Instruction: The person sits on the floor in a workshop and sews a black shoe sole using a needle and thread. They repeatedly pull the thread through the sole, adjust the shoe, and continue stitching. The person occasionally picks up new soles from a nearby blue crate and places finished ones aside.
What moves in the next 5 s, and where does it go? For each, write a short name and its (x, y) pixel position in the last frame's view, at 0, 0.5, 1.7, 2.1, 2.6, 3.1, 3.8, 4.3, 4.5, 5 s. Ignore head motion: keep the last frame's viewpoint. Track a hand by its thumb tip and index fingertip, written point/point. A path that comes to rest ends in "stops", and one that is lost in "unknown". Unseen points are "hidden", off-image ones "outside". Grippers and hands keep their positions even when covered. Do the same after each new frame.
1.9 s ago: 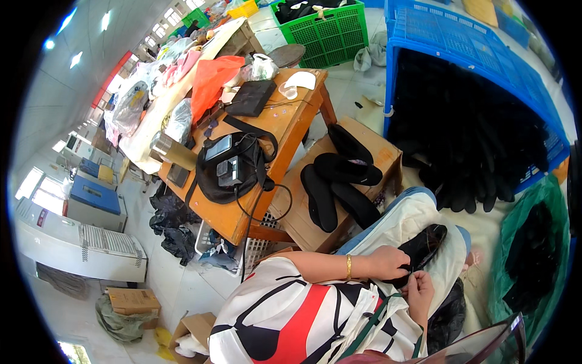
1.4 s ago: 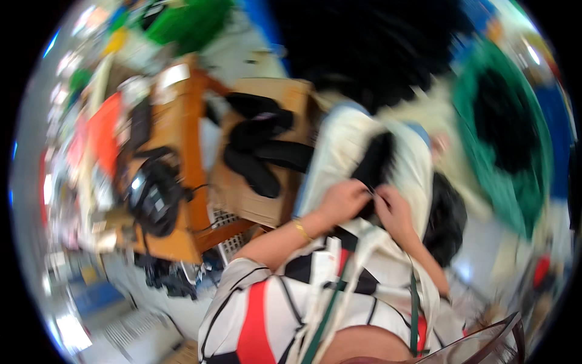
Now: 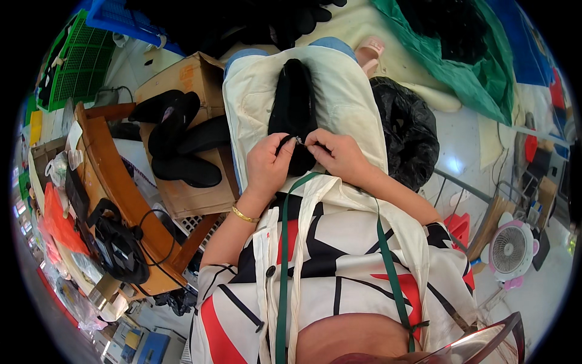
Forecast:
sewing needle with black thread: (306, 144) (307, 139) (320, 140) (301, 118) (312, 121) (310, 113) (294, 108) (304, 120) (310, 100) (291, 66)
right hand: (314, 148)/(312, 143) (309, 142)/(311, 142) (323, 144)/(320, 139) (301, 142)/(307, 138) (317, 145)/(322, 140) (313, 138)/(316, 134) (300, 127)/(299, 122) (305, 134)/(302, 127) (317, 125)/(315, 121) (316, 65)/(309, 82)

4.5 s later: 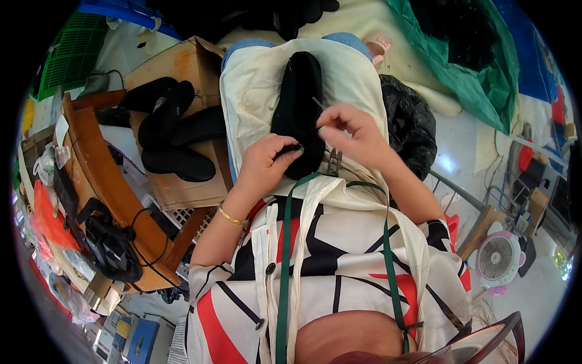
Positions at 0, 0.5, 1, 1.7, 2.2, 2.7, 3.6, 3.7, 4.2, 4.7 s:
black cloth shoe: (297, 112) (295, 114) (288, 127) (297, 111) (299, 112) (300, 113) (302, 113) (302, 110) (250, 94) (261, 124)
sewing needle with black thread: (318, 103) (308, 71) (294, 79) (313, 121) (325, 125) (353, 103) (337, 81) (346, 78) (376, 109) (333, 102)
left hand: (297, 154)/(296, 144) (296, 154)/(296, 146) (296, 155)/(293, 148) (294, 157)/(295, 147) (296, 155)/(294, 147) (297, 152)/(294, 147) (297, 159)/(272, 162) (300, 164)/(277, 167) (205, 108)/(198, 92) (225, 63)/(215, 66)
right hand: (324, 130)/(322, 126) (337, 73)/(327, 91) (301, 69)/(297, 87) (314, 145)/(318, 141) (330, 129)/(327, 130) (353, 114)/(362, 100) (342, 69)/(350, 66) (356, 68)/(356, 69) (395, 98)/(379, 109) (345, 102)/(345, 105)

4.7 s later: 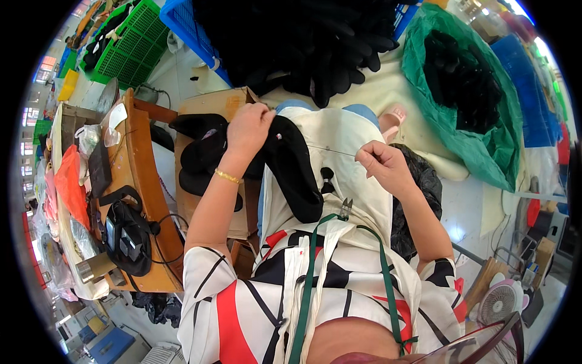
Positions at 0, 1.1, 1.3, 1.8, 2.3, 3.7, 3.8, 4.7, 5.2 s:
black cloth shoe: (293, 168) (304, 162) (304, 162) (303, 159) (306, 168) (296, 172) (297, 171) (296, 173) (294, 175)
sewing needle with black thread: (350, 156) (318, 115) (317, 124) (320, 131) (315, 130) (318, 166) (311, 166) (289, 147) (287, 147)
left hand: (275, 114)/(266, 115) (290, 122)/(282, 137) (293, 121)/(281, 134) (289, 124)/(281, 126) (295, 143)/(295, 134) (281, 138)/(266, 145) (280, 138)/(271, 147) (282, 140)/(279, 149) (283, 142)/(281, 149)
right hand: (359, 156)/(359, 159) (325, 101)/(316, 115) (331, 111)/(326, 124) (337, 134)/(331, 149) (326, 134)/(322, 147) (318, 183)/(316, 173) (318, 164)/(315, 160) (298, 159)/(296, 160) (296, 159)/(300, 154)

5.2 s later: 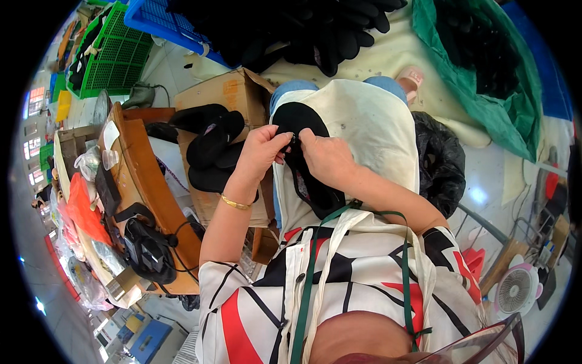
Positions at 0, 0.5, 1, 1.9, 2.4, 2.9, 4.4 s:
black cloth shoe: (306, 168) (307, 163) (307, 164) (312, 168) (311, 160) (311, 155) (317, 169)
sewing needle with black thread: (296, 136) (298, 135) (298, 136) (304, 117) (307, 108) (384, 101) hidden
left hand: (289, 134)/(289, 141) (286, 131)/(287, 137) (287, 132)/(289, 137) (291, 133)/(291, 140) (295, 127)/(290, 140) (300, 130)/(285, 137) (300, 138)/(296, 116)
right hand: (307, 149)/(311, 143) (312, 144)/(312, 141) (309, 143)/(308, 139) (294, 128)/(296, 125) (310, 101)/(309, 109) (388, 95)/(386, 101) (309, 95)/(299, 106)

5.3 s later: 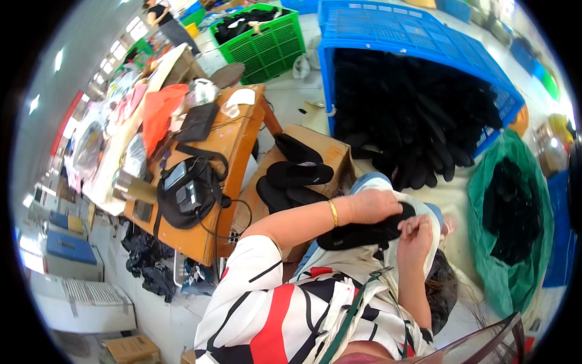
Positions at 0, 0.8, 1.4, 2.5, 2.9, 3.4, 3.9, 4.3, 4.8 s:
black cloth shoe: (364, 232) (362, 258) (361, 259) (357, 259) (362, 257) (368, 259) (367, 259) (363, 263) (359, 258)
sewing needle with black thread: (406, 227) (397, 249) (393, 261) (388, 236) (407, 242) (426, 247) hidden hidden hidden
left hand: (387, 216)/(395, 213) (383, 242)/(391, 240) (390, 250)/(378, 248) (378, 243)/(376, 244) (379, 247)/(371, 245) (386, 245)/(384, 237) (391, 240)/(389, 232) (399, 251)/(384, 254) (384, 247)/(379, 248)
right hand: (422, 217)/(416, 228) (400, 253)/(395, 263) (388, 272)/(389, 265) (390, 240)/(391, 239) (414, 247)/(416, 248) (426, 247)/(425, 251) (463, 254)/(464, 253) (433, 271)/(434, 271) (396, 245)/(398, 244)

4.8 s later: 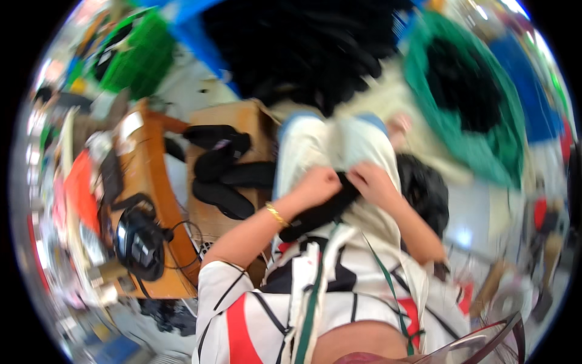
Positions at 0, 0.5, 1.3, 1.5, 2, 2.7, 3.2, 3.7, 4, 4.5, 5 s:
black cloth shoe: (320, 207) (320, 208) (330, 204) (330, 204) (330, 201) (324, 198) (325, 202) (326, 206) (323, 208) (319, 208) (323, 196)
sewing needle with black thread: hidden hidden (391, 156) (384, 166) (383, 158) (382, 146) (382, 146) (382, 146) (382, 146) (366, 158) (392, 160)
metal thread snips: hidden hidden hidden hidden hidden (355, 208) (359, 185) (350, 180) (348, 181) (344, 216) (344, 216)
left hand: (340, 184)/(336, 187) (335, 175)/(334, 179) (343, 176)/(342, 179) (342, 176)/(340, 176) (341, 178)/(337, 179) (337, 166)/(335, 170) (338, 169)/(336, 173) (338, 171)/(336, 175) (334, 175)/(332, 179) (335, 179)/(333, 179) (332, 185)/(326, 184)
right hand: (351, 177)/(353, 175) (348, 179)/(349, 178) (389, 149)/(387, 152) (388, 154)/(387, 158) (391, 145)/(390, 153) (353, 218)/(369, 218) (358, 191)/(358, 184) (352, 186)/(354, 179) (350, 187)/(351, 183) (346, 178)/(348, 180) (420, 153)/(419, 156)

